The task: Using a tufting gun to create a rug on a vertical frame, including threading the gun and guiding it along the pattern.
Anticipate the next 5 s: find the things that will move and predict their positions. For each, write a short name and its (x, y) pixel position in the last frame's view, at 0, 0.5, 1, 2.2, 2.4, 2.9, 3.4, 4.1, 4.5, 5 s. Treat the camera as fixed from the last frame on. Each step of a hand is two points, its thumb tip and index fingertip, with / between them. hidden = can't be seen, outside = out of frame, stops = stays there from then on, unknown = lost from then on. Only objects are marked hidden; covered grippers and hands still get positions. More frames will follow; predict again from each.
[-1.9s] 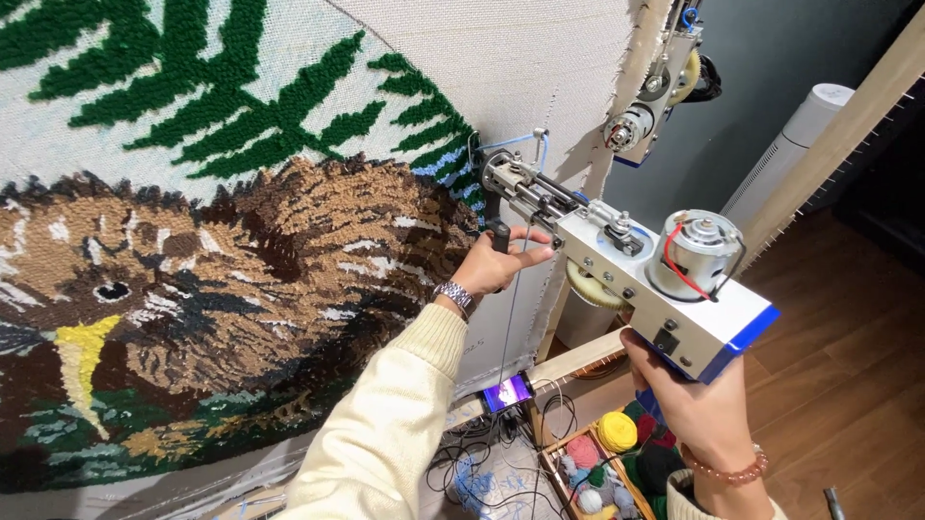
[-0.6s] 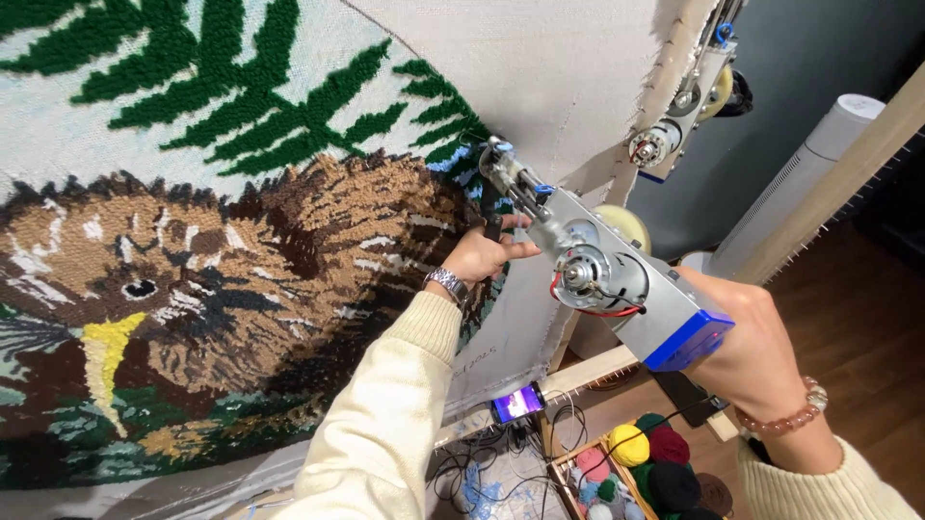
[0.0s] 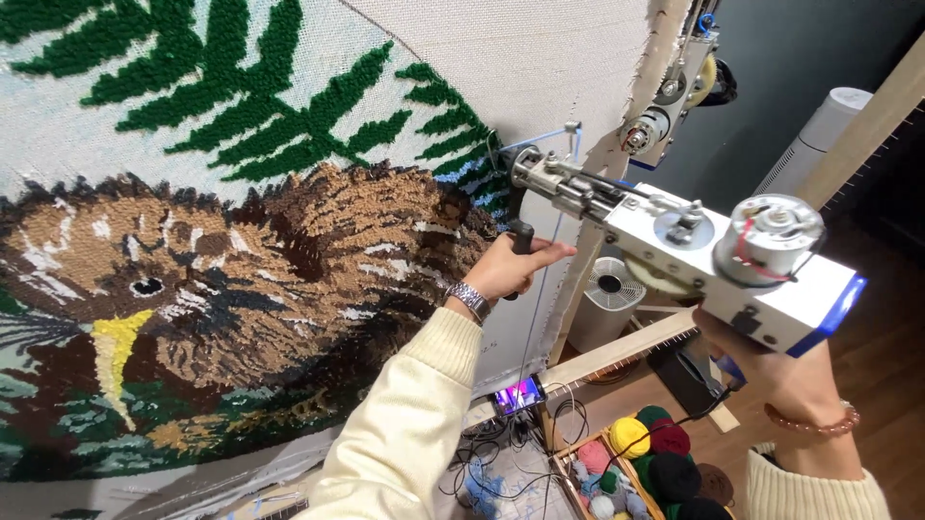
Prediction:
white and blue tufting gun: (694, 257) (727, 270) (756, 295) (737, 336) (739, 338) (718, 338) (699, 336) (683, 335) (677, 338) (660, 311)
left hand: (567, 246)/(572, 253) (581, 262)/(567, 270) (505, 179)/(491, 178) (487, 178)/(485, 174) (470, 192)/(471, 191) (498, 166)/(494, 129) (510, 134)/(484, 119) (496, 114)/(490, 105) (494, 154)/(494, 116) (509, 155)/(504, 113)
right hand: (698, 321)/(719, 300) (729, 333)/(734, 325) (747, 370)/(752, 386) (733, 412)/(739, 397) (734, 413)/(739, 398) (720, 416)/(717, 404) (705, 415)/(702, 393) (685, 415)/(691, 392) (679, 417)/(678, 404) (657, 394)/(666, 368)

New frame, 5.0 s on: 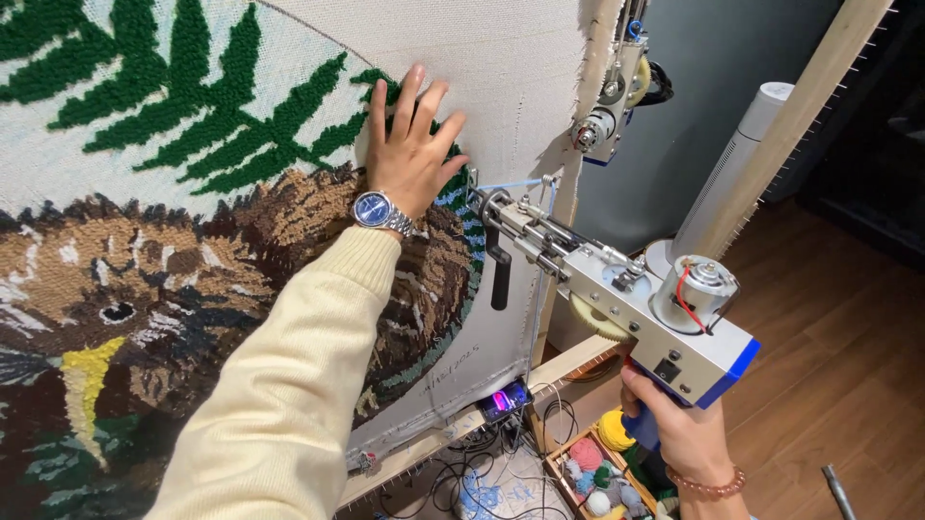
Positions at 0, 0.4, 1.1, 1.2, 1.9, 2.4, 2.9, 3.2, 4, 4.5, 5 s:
white and blue tufting gun: (622, 293) (610, 265) (589, 253) (587, 253) (576, 249) (567, 250) (559, 248) (561, 247) (633, 257) (669, 262) (683, 273)
left hand: (469, 162)/(460, 122) (451, 179)/(455, 115) (444, 178)/(455, 113) (443, 177)/(455, 114) (488, 236)/(487, 235) (452, 234)/(436, 226) (447, 230)/(432, 225) (449, 223)/(439, 249) (537, 241)/(544, 241) (556, 241)/(565, 245) (490, 196)/(493, 184)
right hand: (627, 371)/(633, 346) (611, 340)/(618, 322) (593, 326)/(604, 309) (590, 323)/(599, 314) (574, 322)/(590, 302) (568, 326)/(591, 299) (560, 324)/(584, 288) (563, 322)/(586, 286) (637, 327)/(642, 323) (667, 338)/(673, 349) (686, 347)/(681, 320)

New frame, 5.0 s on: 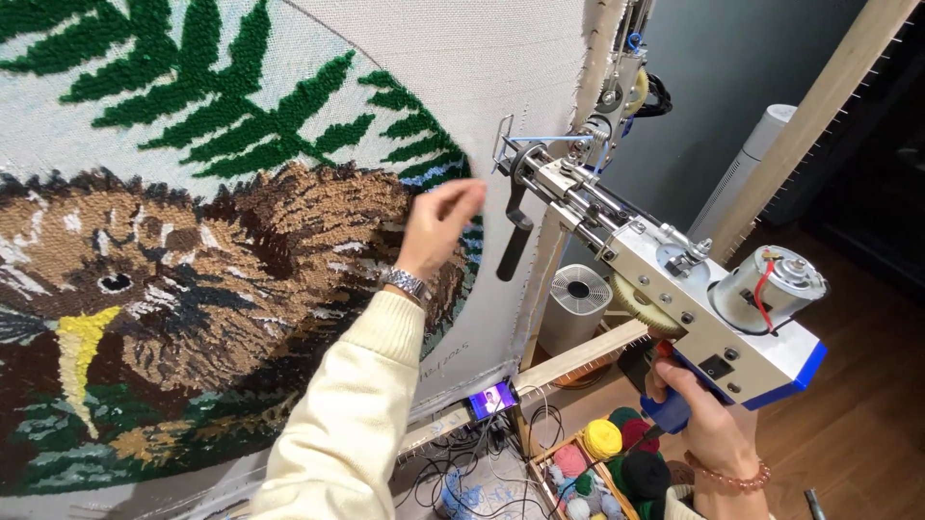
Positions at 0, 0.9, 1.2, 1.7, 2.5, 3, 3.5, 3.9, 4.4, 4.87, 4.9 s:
white and blue tufting gun: (668, 286) (668, 299) (659, 300) (651, 302) (575, 282) (559, 275) (576, 280) (583, 279) (543, 260) (525, 254) (524, 254)
left hand: (484, 198)/(490, 187) (449, 189)/(450, 188) (459, 166)/(452, 161) (444, 214)/(450, 198) (482, 268)/(485, 262) (465, 269)/(461, 259) (477, 280)/(482, 279) (483, 299)/(481, 297) (454, 271)/(459, 269) (446, 265)/(450, 253) (445, 264)/(450, 253)
right hand: (665, 358)/(662, 332) (666, 373)/(669, 342) (657, 376)/(664, 345) (647, 375)/(656, 347) (585, 361)/(595, 320) (576, 356)/(578, 326) (596, 362)/(595, 338) (607, 364)/(606, 332) (564, 345)/(564, 332) (544, 341)/(532, 310) (543, 341)/(533, 311)

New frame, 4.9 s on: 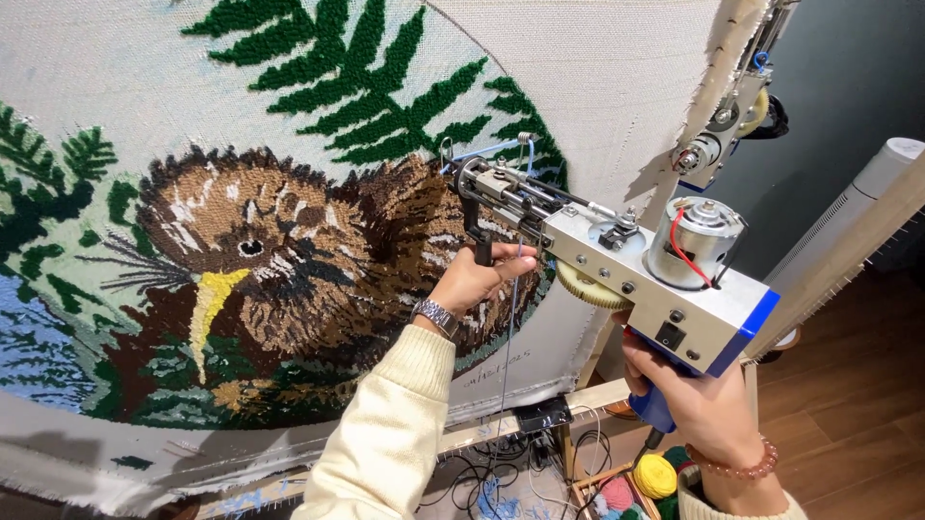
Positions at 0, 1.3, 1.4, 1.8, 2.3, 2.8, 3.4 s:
white and blue tufting gun: (616, 261) (642, 298) (642, 309) (667, 357) (615, 316) (584, 268) (581, 275)
left hand: (531, 263)/(535, 254) (534, 313)/(549, 298) (546, 321)/(547, 314) (531, 357)/(534, 348) (515, 309)/(517, 296) (505, 256)/(506, 248) (504, 259)/(506, 252)
right hand: (632, 347)/(621, 317) (695, 413)/(668, 363) (702, 430)/(669, 388) (695, 479)/(694, 463) (626, 430)/(617, 404) (578, 370)/(583, 339) (575, 374)/(584, 336)

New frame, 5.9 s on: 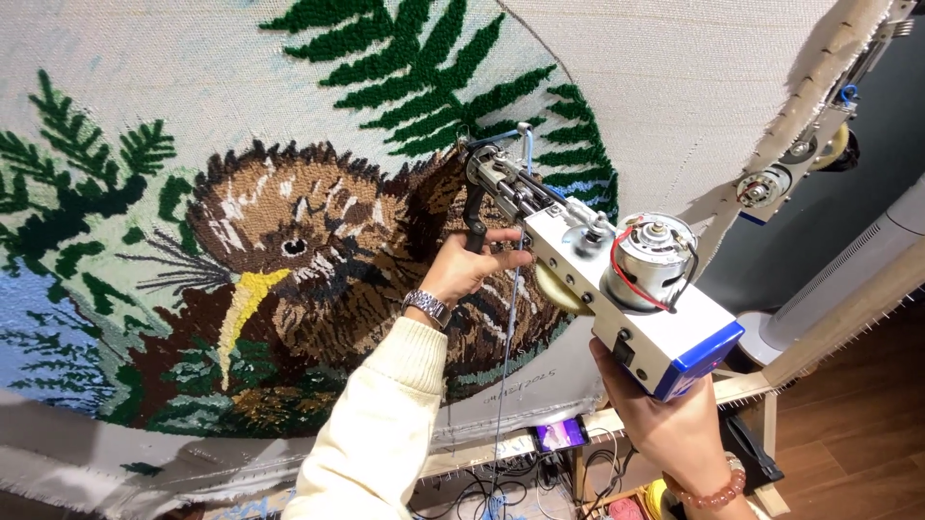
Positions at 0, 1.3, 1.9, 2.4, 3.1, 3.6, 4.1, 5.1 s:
white and blue tufting gun: (593, 263) (703, 290) (666, 288) (616, 271) (612, 260) (665, 277) (693, 295) (617, 267)
left hand: (526, 256)/(521, 236) (567, 279)/(576, 280) (554, 292)/(562, 276) (546, 261)/(548, 252) (541, 253)/(540, 238) (550, 266)/(561, 264) (567, 293)/(578, 277) (549, 257)/(546, 244)
right hand: (599, 378)/(603, 337) (704, 398)/(706, 364) (679, 399)/(681, 354) (623, 380)/(634, 344) (609, 376)/(610, 345) (680, 384)/(685, 345) (703, 405)/(703, 366) (619, 382)/(630, 354)

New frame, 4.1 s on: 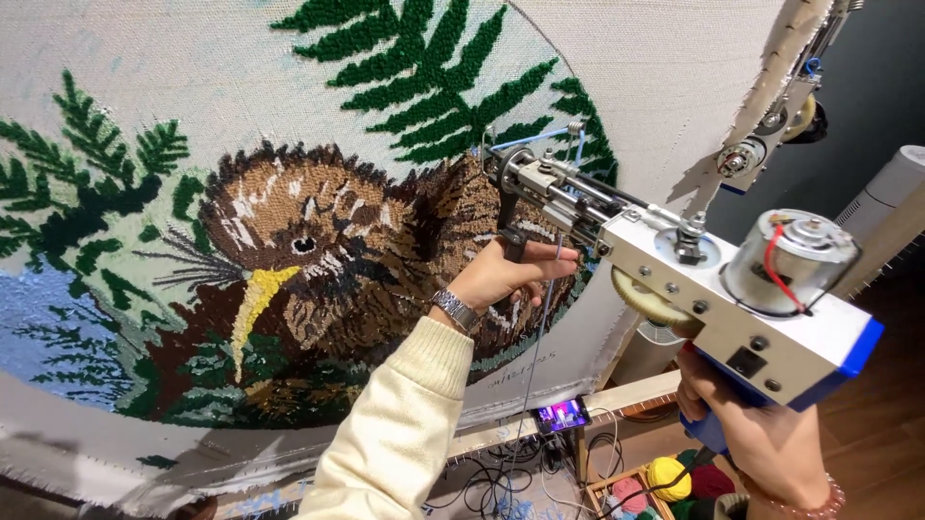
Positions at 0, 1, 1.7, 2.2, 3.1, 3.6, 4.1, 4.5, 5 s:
white and blue tufting gun: (682, 269) (612, 246) (631, 240) (702, 277) (618, 252) (612, 245) (620, 242) (662, 247) (675, 273)
left hand: (564, 272)/(574, 257) (547, 239)/(544, 228) (547, 238)/(554, 230) (573, 265)/(583, 259) (553, 250)/(552, 242) (544, 245)/(546, 227) (544, 234)/(545, 221) (558, 249)/(564, 248) (573, 273)/(579, 262)
right hand: (692, 369)/(692, 334) (614, 352)/(624, 326) (640, 350)/(648, 321) (704, 362)/(712, 351) (633, 347)/(647, 311) (635, 350)/(644, 303) (634, 342)/(650, 294) (670, 329)/(664, 312) (691, 371)/(687, 344)

